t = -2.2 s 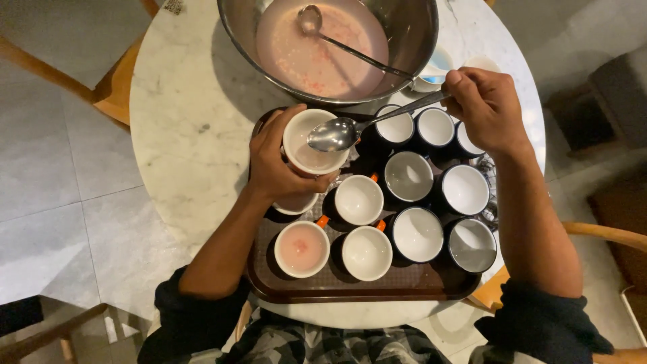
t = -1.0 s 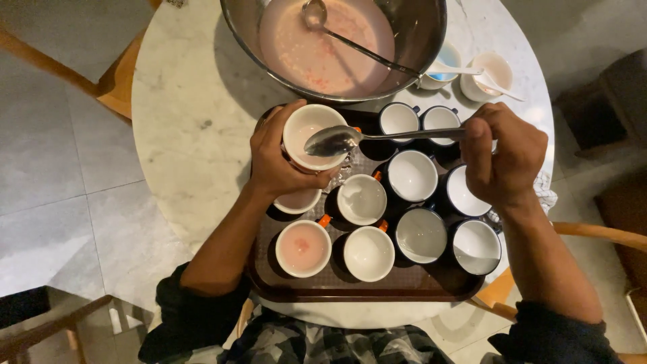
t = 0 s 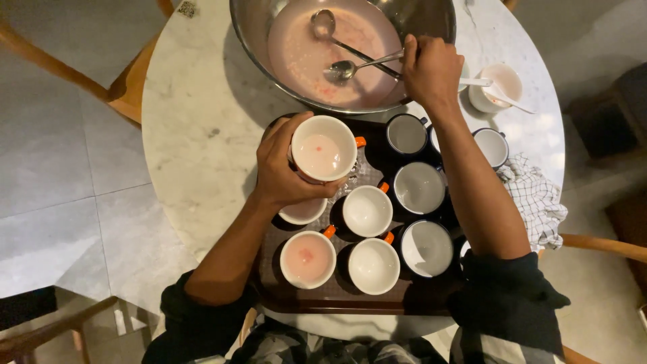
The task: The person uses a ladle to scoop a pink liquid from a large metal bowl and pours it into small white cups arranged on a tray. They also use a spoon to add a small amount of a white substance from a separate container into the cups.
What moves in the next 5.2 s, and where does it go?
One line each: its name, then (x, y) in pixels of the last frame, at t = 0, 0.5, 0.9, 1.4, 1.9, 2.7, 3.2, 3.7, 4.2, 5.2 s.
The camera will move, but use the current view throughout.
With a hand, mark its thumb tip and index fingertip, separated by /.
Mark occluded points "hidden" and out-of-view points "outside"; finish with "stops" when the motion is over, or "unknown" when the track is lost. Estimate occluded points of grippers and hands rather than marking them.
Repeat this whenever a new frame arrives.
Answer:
long metal spoon: (369, 64) (349, 67) (335, 66) (331, 63) (341, 61) (384, 93) (401, 130) (404, 137) (407, 140) (405, 126)
right hand: (411, 35)/(413, 63) (386, 50)/(401, 75) (367, 53)/(382, 77) (366, 44)/(365, 71) (384, 41)/(394, 68) (456, 66)/(459, 108) (474, 100)/(486, 145) (477, 118)/(473, 146) (482, 131)/(479, 145) (496, 107)/(484, 140)

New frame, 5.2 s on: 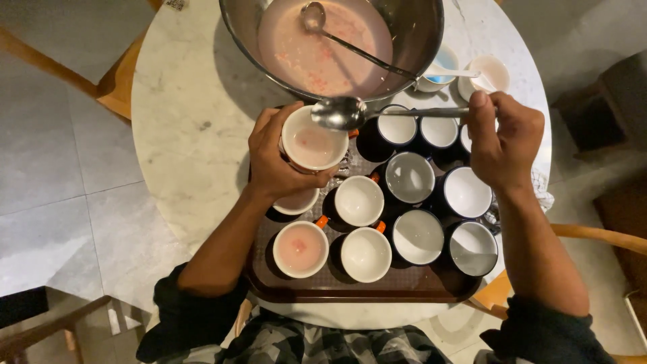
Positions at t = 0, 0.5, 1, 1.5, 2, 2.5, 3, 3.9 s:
long metal spoon: (392, 113) (368, 47) (336, 29) (326, 40) (317, 49) stops
right hand: (480, 93)/(469, 126) (415, 23)/(420, 55) (371, 5)/(381, 34) (361, 17)/(369, 45) (349, 34)/(359, 56) (354, 36)/(360, 61) (351, 32)/(358, 61) (350, 28)/(349, 59)

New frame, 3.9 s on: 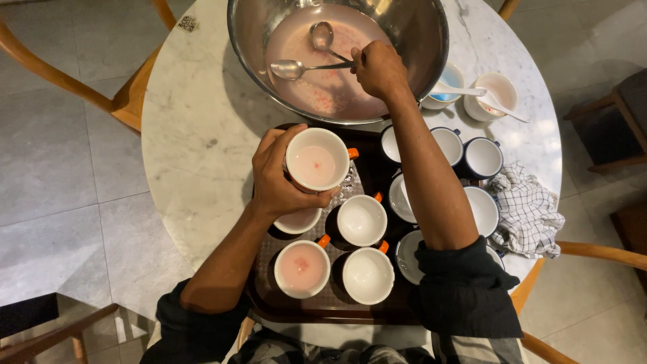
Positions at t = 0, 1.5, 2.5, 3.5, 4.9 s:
white cup with orange handle: (317, 159) (313, 156) (334, 186) (333, 181) (292, 149)
long metal spoon: (318, 68) (326, 56) (410, 163) (402, 195) (374, 67)
left hand: (337, 187)/(303, 127) (333, 184)/(298, 125) (354, 222)/(325, 151) (351, 215)/(322, 146) (319, 173)/(271, 117)
right hand: (354, 48)/(354, 77) (371, 32)/(375, 66) (493, 137)/(506, 181) (475, 215)/(486, 214) (403, 51)/(423, 80)

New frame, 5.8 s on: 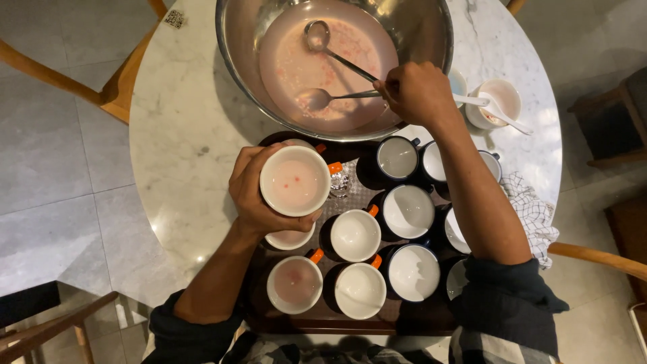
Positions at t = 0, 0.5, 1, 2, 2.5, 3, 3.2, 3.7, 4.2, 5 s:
white cup with orange handle: (295, 181) (300, 182) (300, 183) (300, 181) (304, 176) (309, 184) (313, 191) (318, 201) (313, 199) (301, 186)
long metal spoon: (344, 97) (337, 94) (330, 88) (315, 81) (347, 79) (386, 136) (388, 163) (382, 185) (380, 196) (370, 226)
left hand: (319, 205)/(277, 149) (323, 209)/(284, 150) (325, 209)/(283, 152) (324, 207)/(288, 151) (329, 201)/(286, 148) (334, 210)/(297, 154) (337, 216)/(301, 161) (340, 231)/(306, 170) (336, 230)/(298, 165) (322, 218)/(281, 155)
right hand: (377, 84)/(401, 101) (372, 77)/(377, 98) (365, 71)/(369, 95) (352, 60)/(359, 86) (396, 57)/(405, 82) (453, 109)/(456, 138) (453, 136)/(458, 154) (448, 168)/(460, 188) (446, 201)/(459, 210) (431, 251)/(431, 250)

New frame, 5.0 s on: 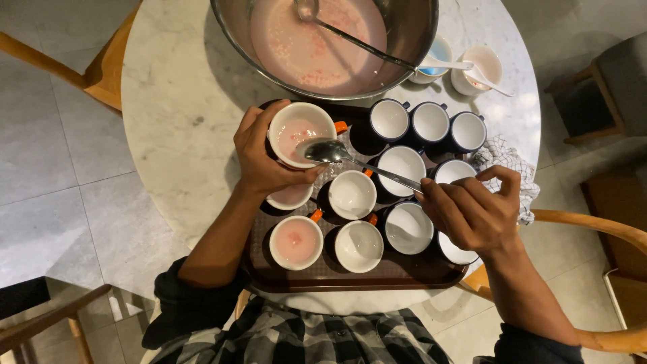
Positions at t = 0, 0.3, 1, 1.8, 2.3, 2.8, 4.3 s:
long metal spoon: (370, 168) (374, 152) (375, 40) (338, 32) (338, 35) (341, 39) (355, 75)
left hand: (324, 165)/(283, 103) (325, 161)/(286, 102) (332, 166)/(293, 105) (337, 163)/(296, 102) (338, 163)/(301, 105) (335, 163)/(300, 106) (337, 158)/(295, 101)
right hand: (428, 185)/(428, 185) (430, 177)/(428, 176) (427, 4)/(430, 37) outside/(387, 24) (373, 1)/(385, 28) outside/(389, 19) outside/(422, 16)

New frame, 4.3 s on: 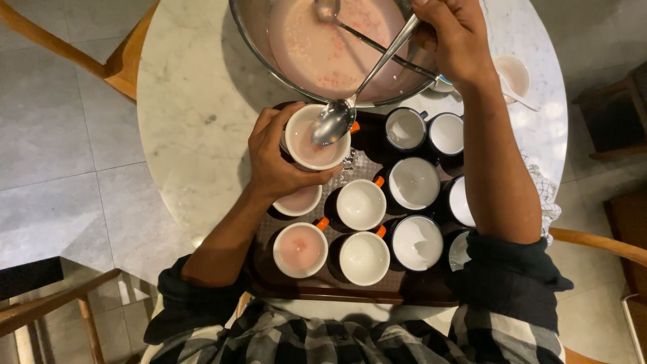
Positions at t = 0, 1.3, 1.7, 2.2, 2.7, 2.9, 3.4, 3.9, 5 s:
long metal spoon: (367, 81) (387, 78) (376, 18) (356, 27) (353, 33) (348, 36) (338, 44) (336, 45) (338, 37)
right hand: (419, 0)/(442, 22) (473, 19)/(480, 61) outside outside/(405, 31) (389, 5)/(398, 33) (381, 14)/(383, 32) (370, 29)/(370, 48) (373, 28)/(367, 50) (386, 14)/(373, 38)

